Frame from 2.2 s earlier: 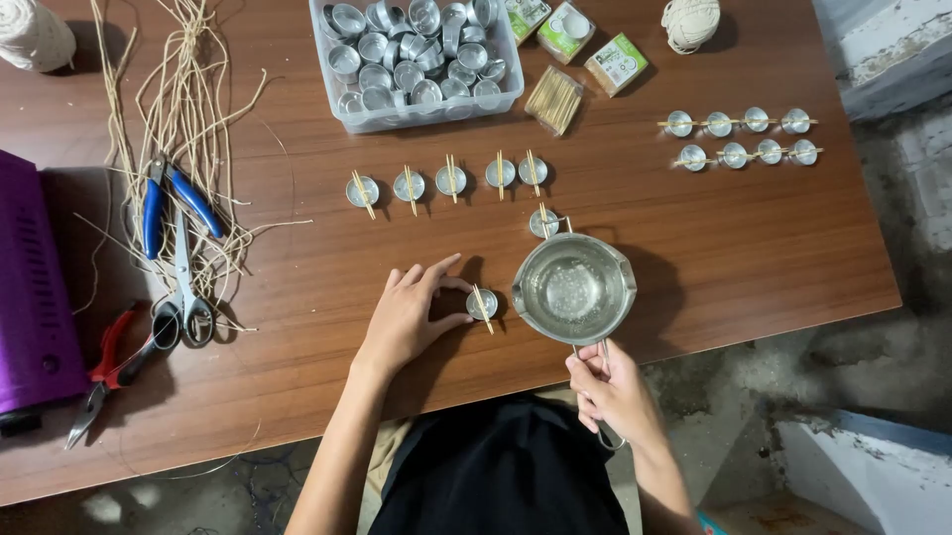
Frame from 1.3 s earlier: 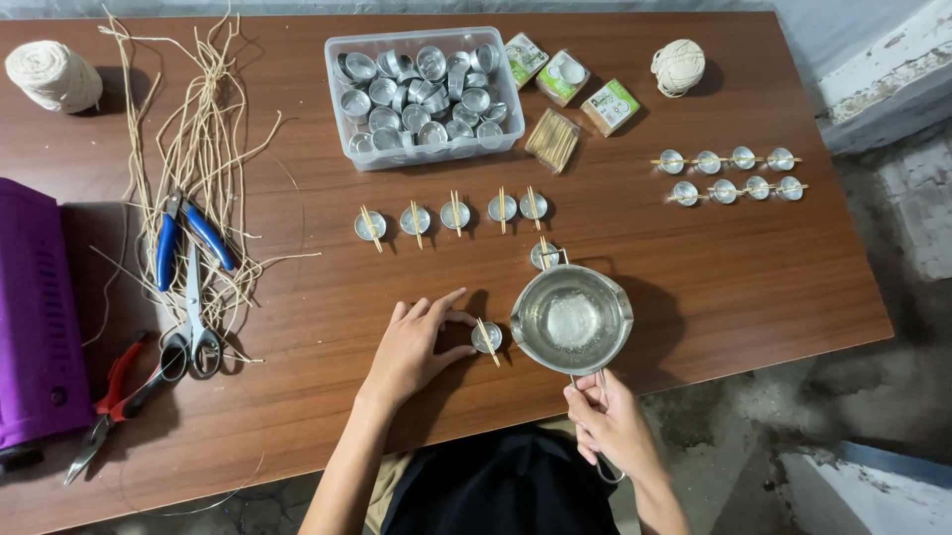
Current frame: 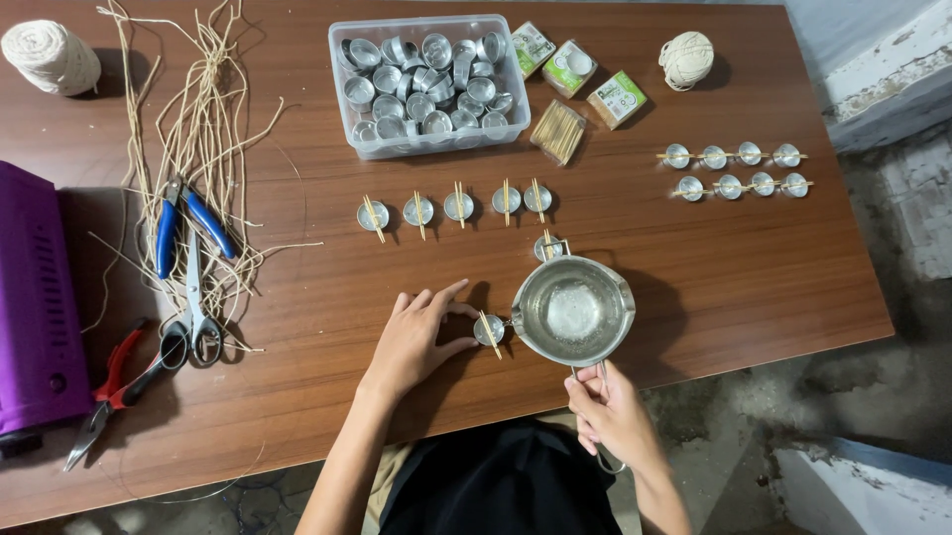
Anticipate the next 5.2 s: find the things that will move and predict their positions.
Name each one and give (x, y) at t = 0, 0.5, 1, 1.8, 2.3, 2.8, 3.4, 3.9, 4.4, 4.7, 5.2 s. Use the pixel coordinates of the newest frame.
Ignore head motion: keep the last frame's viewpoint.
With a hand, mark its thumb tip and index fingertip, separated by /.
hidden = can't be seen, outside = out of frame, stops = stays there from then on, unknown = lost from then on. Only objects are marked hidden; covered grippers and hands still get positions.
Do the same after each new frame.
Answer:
steel pouring pot with wire handle: (573, 311) (573, 310) (578, 307) (644, 311) (680, 305) (688, 290) (689, 284) stops
tealight tin with toothpicks: (488, 330) (488, 329) (487, 329) (487, 329) (488, 326) (490, 324) (492, 322) (494, 322) (497, 317) (499, 315) (502, 300)
left hand: (478, 343)/(467, 284) (477, 342)/(466, 284) (477, 343)/(466, 285) (482, 352)/(465, 282) (480, 344)/(464, 280) (475, 346)/(464, 273) (475, 343)/(463, 272) (476, 341)/(466, 271) (478, 335)/(470, 268) (478, 334)/(471, 267) (480, 319)/(473, 252)
right hand: (566, 382)/(576, 388) (567, 381)/(577, 388) (575, 377)/(588, 384) (634, 375)/(642, 384) (665, 364)/(672, 373) (669, 346)/(675, 349) (671, 351)/(672, 357) (540, 359)/(548, 330) (511, 339)/(515, 311) (509, 334)/(515, 312) (509, 321)/(519, 301)

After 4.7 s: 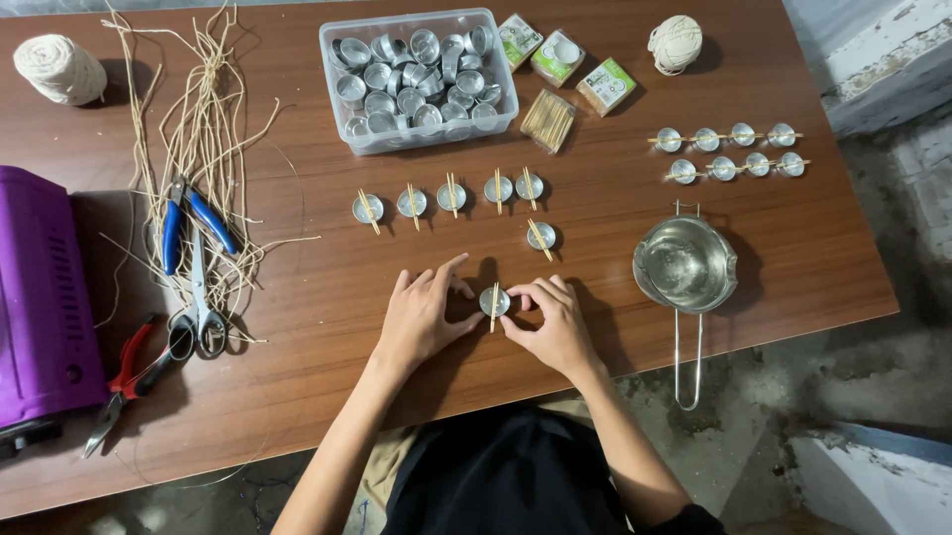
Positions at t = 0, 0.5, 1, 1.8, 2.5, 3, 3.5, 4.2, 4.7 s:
tealight tin with toothpicks: (494, 302) (497, 287) (499, 272) (504, 254) (505, 248) stops
left hand: (474, 321)/(465, 255) (476, 306)/(467, 241) (480, 288)/(469, 228) (485, 271)/(474, 214) (488, 265)/(475, 214) (488, 263)/(473, 213) (470, 284)/(462, 254) (448, 304)/(447, 290) (474, 315)/(481, 285)
right hand: (505, 321)/(510, 299) (505, 308)/(513, 288) (509, 291)/(517, 275) (514, 269)/(522, 263) (518, 265)/(522, 263) (519, 263)/(524, 263) (524, 302)/(536, 279) (476, 343)/(516, 273) (433, 415)/(428, 402)

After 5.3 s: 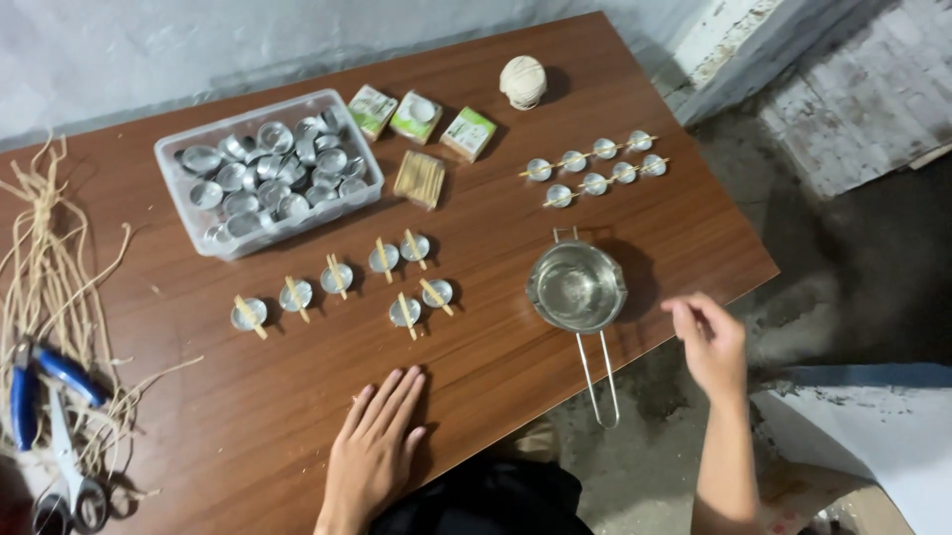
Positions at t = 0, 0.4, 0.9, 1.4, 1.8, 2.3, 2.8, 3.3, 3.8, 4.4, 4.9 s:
steel pouring pot with wire handle: (576, 285) (576, 285) (576, 285) (576, 285) (576, 285) (576, 285) (576, 285) (576, 285) (576, 285) (574, 292) (531, 334)
tealight tin with toothpicks: (653, 165) (653, 165) (654, 161) (657, 163) (661, 160) (418, 300) (375, 391) (367, 400) (371, 401) stops
left hand: (426, 427)/(421, 375) (343, 402)/(339, 372) (354, 384)/(361, 367) (339, 395)/(345, 379) (318, 414)/(320, 395) (292, 426)/(295, 408) (335, 433)/(323, 383) (360, 444)/(329, 351) (370, 433)/(323, 353) (374, 425)/(324, 353) (378, 428)/(331, 356)
right hand: (678, 307)/(664, 309) (677, 204)/(692, 181) (646, 172)/(667, 147) (648, 172)/(655, 158) (659, 176)/(661, 155) (424, 324)/(396, 296) (395, 402)/(368, 379) (410, 401)/(376, 370) (606, 342)/(595, 333) (576, 346)/(579, 350) (544, 402)/(552, 397)

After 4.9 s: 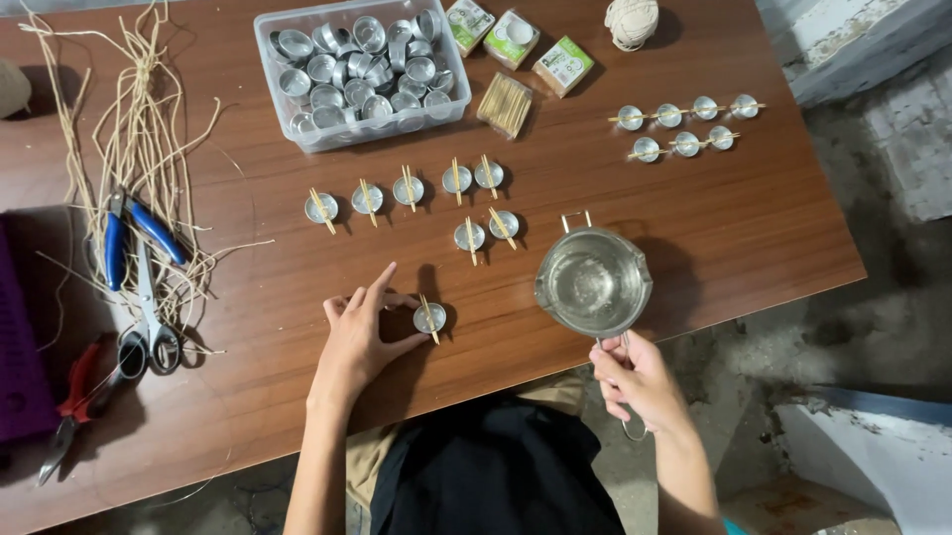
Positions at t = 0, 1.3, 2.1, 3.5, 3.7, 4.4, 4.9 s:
steel pouring pot with wire handle: (592, 282) (531, 300) stops
tealight tin with toothpicks: (430, 317) (452, 320) stops
left hand: (425, 341)/(392, 263) (455, 341)/(421, 264) stops
right hand: (593, 351)/(600, 348) (533, 372)/(541, 376) (531, 370)/(538, 373) stops

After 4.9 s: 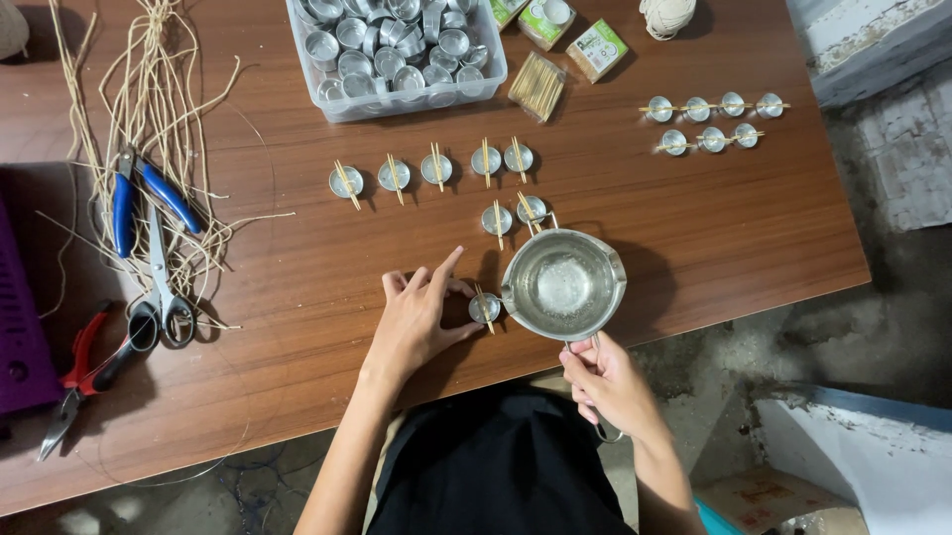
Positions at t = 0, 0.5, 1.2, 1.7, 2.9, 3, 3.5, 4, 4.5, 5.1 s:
steel pouring pot with wire handle: (564, 284) (563, 284) (576, 284) (602, 279) (641, 245) (642, 240) (640, 237) (646, 233) (650, 229) (652, 213)
tealight tin with toothpicks: (485, 308) (484, 307) (474, 298) (460, 271) (453, 227) stops
left hand: (484, 328)/(459, 249) (476, 330)/(457, 246) (467, 321)/(446, 237) (460, 292)/(435, 212) (449, 245)/(428, 167) (448, 244)/(428, 168) (433, 265)/(407, 252) (485, 356)/(485, 302) (450, 344)/(446, 295) (385, 292)/(387, 269)
right hand: (561, 355)/(569, 361) (564, 356)/(569, 353) (576, 351)/(581, 350) (598, 348)/(608, 355) (633, 309)/(639, 317) (634, 305)/(640, 312) (634, 299)/(632, 300) (638, 295)/(647, 301) (639, 286)/(642, 296) (644, 265)/(651, 281)

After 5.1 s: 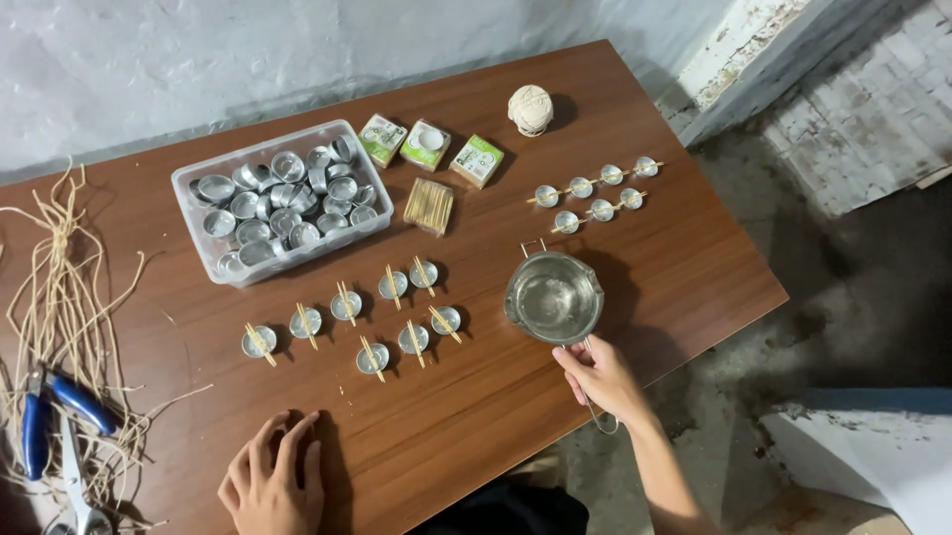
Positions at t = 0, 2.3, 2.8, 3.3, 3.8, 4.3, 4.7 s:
tealight tin with toothpicks: (631, 199) (656, 200) (548, 277) (417, 426) (410, 435) stops
left hand: (311, 442)/(309, 418) (326, 420)/(304, 417) (308, 434)/(301, 425) (347, 451)/(341, 443) (392, 474)/(374, 422) (406, 464)/(384, 396) (411, 457)/(387, 392)
right hand: (556, 351)/(567, 366) (654, 218)/(648, 194) (549, 300)/(523, 264) (434, 440)/(406, 418) (438, 448)/(397, 411) (439, 448)/(408, 407) (439, 447)/(411, 404)

